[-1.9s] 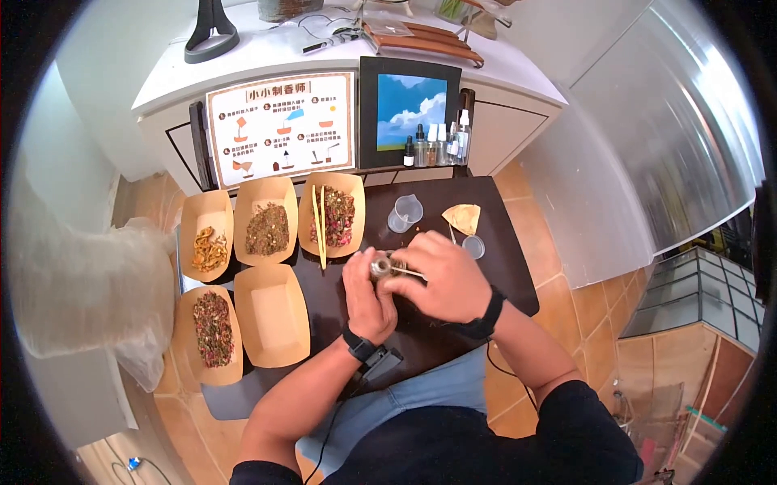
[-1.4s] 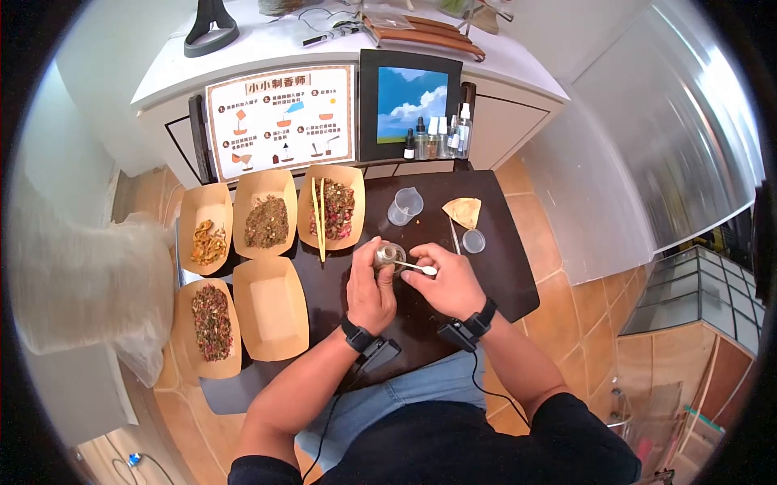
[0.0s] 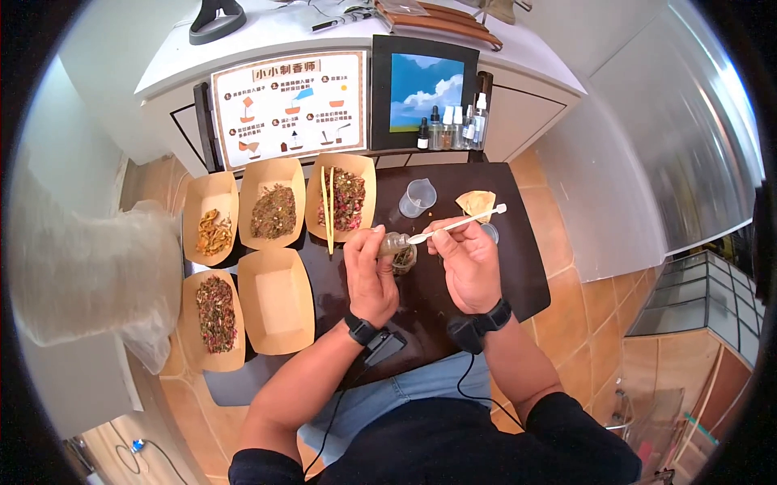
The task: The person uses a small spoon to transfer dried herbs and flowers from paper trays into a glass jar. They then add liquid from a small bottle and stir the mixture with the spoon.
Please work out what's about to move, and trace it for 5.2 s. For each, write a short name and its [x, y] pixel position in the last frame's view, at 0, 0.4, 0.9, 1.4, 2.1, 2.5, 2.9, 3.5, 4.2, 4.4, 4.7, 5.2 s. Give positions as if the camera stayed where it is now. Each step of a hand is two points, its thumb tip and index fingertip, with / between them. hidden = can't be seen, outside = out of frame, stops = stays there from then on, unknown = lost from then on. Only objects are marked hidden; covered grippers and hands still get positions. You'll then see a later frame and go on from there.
small clear bottle: [392, 244] [395, 245] [398, 249] [396, 244] [407, 258] [405, 262] [400, 259] [407, 260] stops
small white long-handled spoon: [458, 224] [451, 232] [447, 234] [436, 237] [441, 254] [443, 257] [439, 254] [440, 260] stops
left hand: [387, 252]/[380, 226] [388, 254]/[384, 227] [399, 259]/[387, 237] [392, 257]/[376, 226] [394, 267]/[388, 243] [393, 274]/[389, 249] [386, 272]/[383, 247] [398, 277]/[387, 239] stops
right hand: [441, 235]/[436, 227] [427, 238]/[426, 229] [440, 235]/[437, 226] [453, 242]/[452, 230] [463, 250]/[462, 238] [464, 259]/[463, 249] [466, 265]/[467, 256] [446, 268]/[441, 261] [460, 263]/[450, 252] stops

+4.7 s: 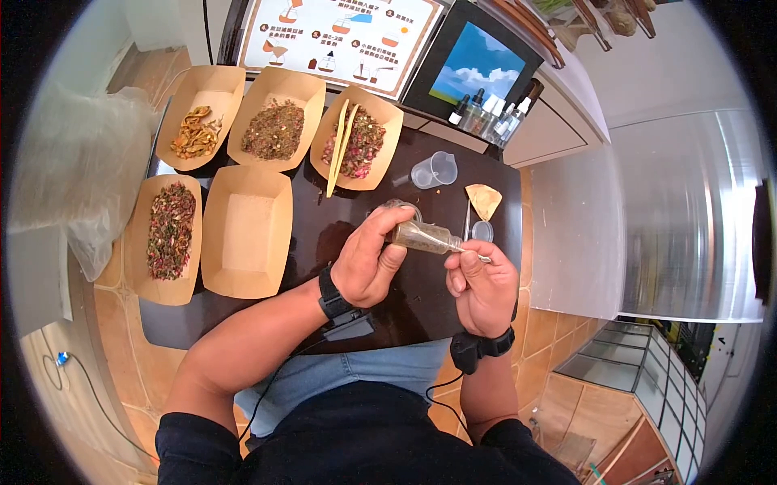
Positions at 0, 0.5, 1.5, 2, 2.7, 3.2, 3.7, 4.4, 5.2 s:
small white long-handled spoon: [448, 244] [446, 247] [446, 252] [449, 245] [449, 248] [449, 253] [450, 252] [452, 246] [471, 248]
right hand: [470, 252]/[461, 246] [469, 255]/[462, 245] [464, 257]/[462, 252] [469, 255]/[469, 244] [470, 255]/[466, 245] [462, 258]/[463, 250] [462, 259]/[467, 249] [464, 253]/[467, 248] [490, 259]/[491, 246]

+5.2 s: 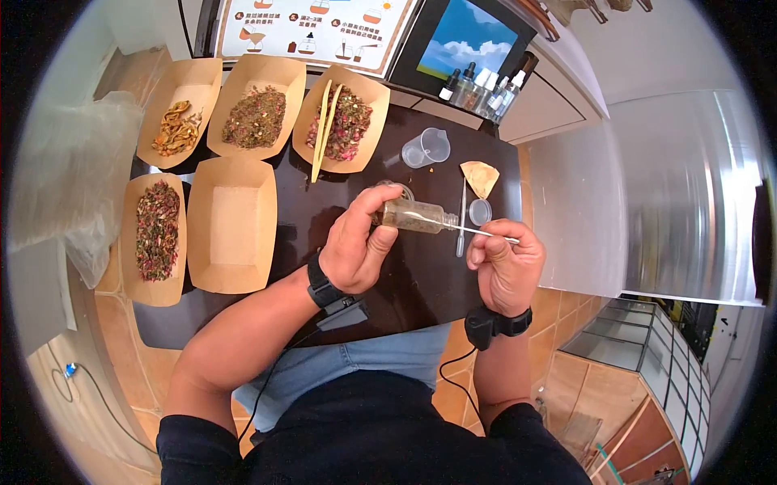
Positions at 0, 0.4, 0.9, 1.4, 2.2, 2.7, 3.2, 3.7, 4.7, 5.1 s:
small clear bottle: [418, 216] [419, 217] [420, 219] [420, 218] hidden hidden [418, 216] [418, 215] [400, 212] [403, 217]
small white long-handled spoon: [466, 229] [462, 225] [456, 226] [455, 226] [452, 226] [458, 225] [470, 224] [481, 222] [430, 208] [432, 213]
right hand: [487, 240]/[488, 226] [492, 243]/[490, 224] [487, 238]/[482, 223] [490, 235]/[482, 221] [484, 233]/[477, 222] [492, 231]/[483, 219] [506, 230]/[495, 219] [518, 227]/[505, 217] [465, 205]/[452, 199] [453, 214]/[442, 201]

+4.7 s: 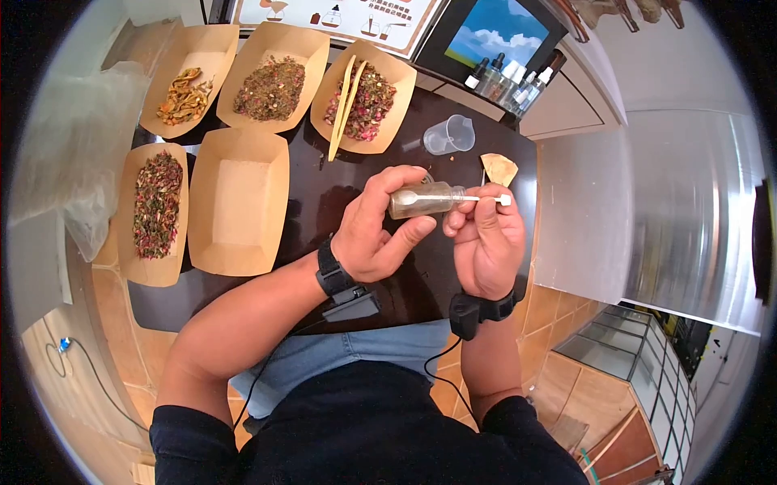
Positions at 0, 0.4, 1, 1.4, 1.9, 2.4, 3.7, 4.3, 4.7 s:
small clear bottle: [425, 200] [426, 206] [422, 206] [420, 207] [420, 212] [417, 210] [415, 213] [416, 213] [415, 206]
small white long-handled spoon: [455, 199] [457, 204] [475, 203] [482, 203] [457, 210] [457, 208] [480, 203] [485, 200] [484, 189]
left hand: [427, 223]/[416, 170] [433, 230]/[424, 183] [432, 228]/[423, 185] [437, 227]/[425, 186] stops
right hand: [493, 200]/[480, 192] [480, 207]/[469, 192] [500, 202]/[489, 193] [501, 203]/[488, 195] [468, 214]/[461, 203] [474, 208]/[463, 197] [505, 199]/[491, 193] [507, 194]/[494, 191] [506, 183]/[490, 179]

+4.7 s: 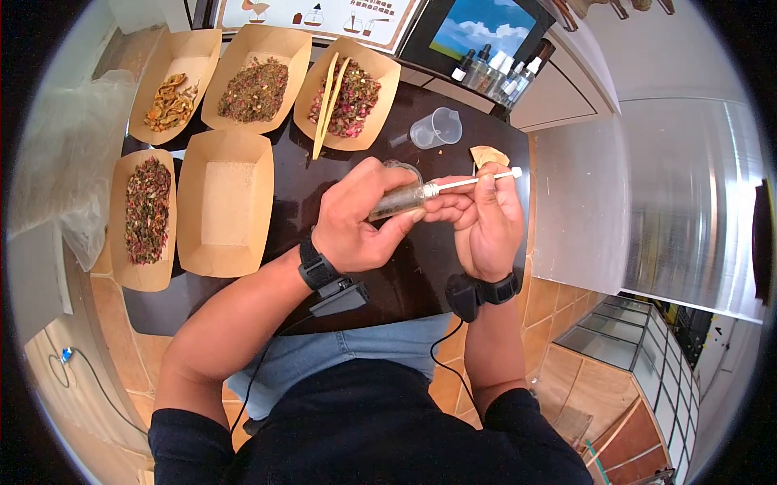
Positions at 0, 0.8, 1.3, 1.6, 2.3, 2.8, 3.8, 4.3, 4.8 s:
small white long-handled spoon: [471, 181] [466, 166] [469, 166] [469, 166] stops
left hand: [413, 214]/[413, 181] [418, 205]/[421, 173] [420, 206]/[420, 172] [423, 206]/[420, 173] [421, 203]/[419, 172] stops
right hand: [493, 174]/[477, 170] [476, 161]/[459, 161] [477, 159]/[459, 161] [476, 158]/[457, 164] [473, 153]/[455, 162] stops

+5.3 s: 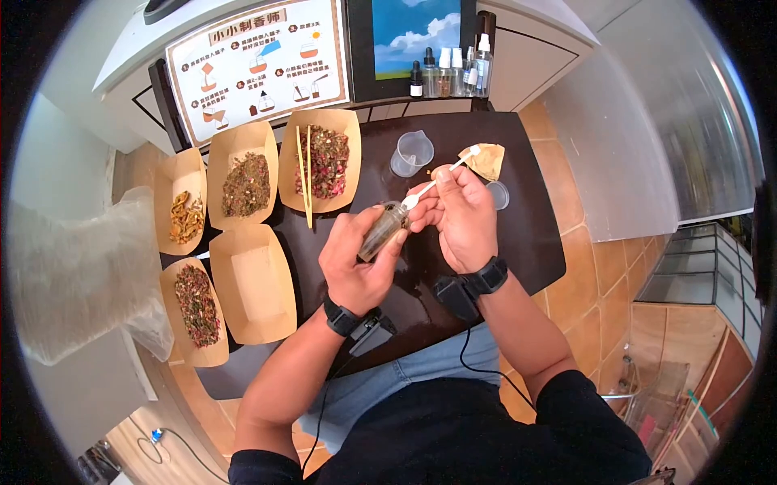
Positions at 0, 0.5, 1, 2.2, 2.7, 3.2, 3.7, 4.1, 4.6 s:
small clear bottle: [384, 230] [359, 225] [355, 222] [359, 225] [360, 225] [360, 224] [362, 224] [360, 219] [353, 217]
small white long-handled spoon: [442, 176] [450, 187] [434, 206] [441, 216] [441, 218] [464, 204] [465, 228] [452, 241] [442, 249]
left hand: [401, 233]/[380, 209] [376, 225]/[354, 205] [369, 226]/[351, 205] [371, 230]/[355, 205] [372, 230]/[355, 205] [371, 229]/[355, 205] [372, 231]/[357, 204] [375, 229]/[353, 202] [365, 227]/[345, 202]
right hand: [445, 166]/[430, 179] [443, 184]/[432, 189] [420, 209]/[413, 209] [427, 220]/[424, 213] [424, 223]/[421, 215] [449, 211]/[446, 199] [459, 232]/[455, 221] [460, 236]/[454, 224] [469, 228]/[475, 218]

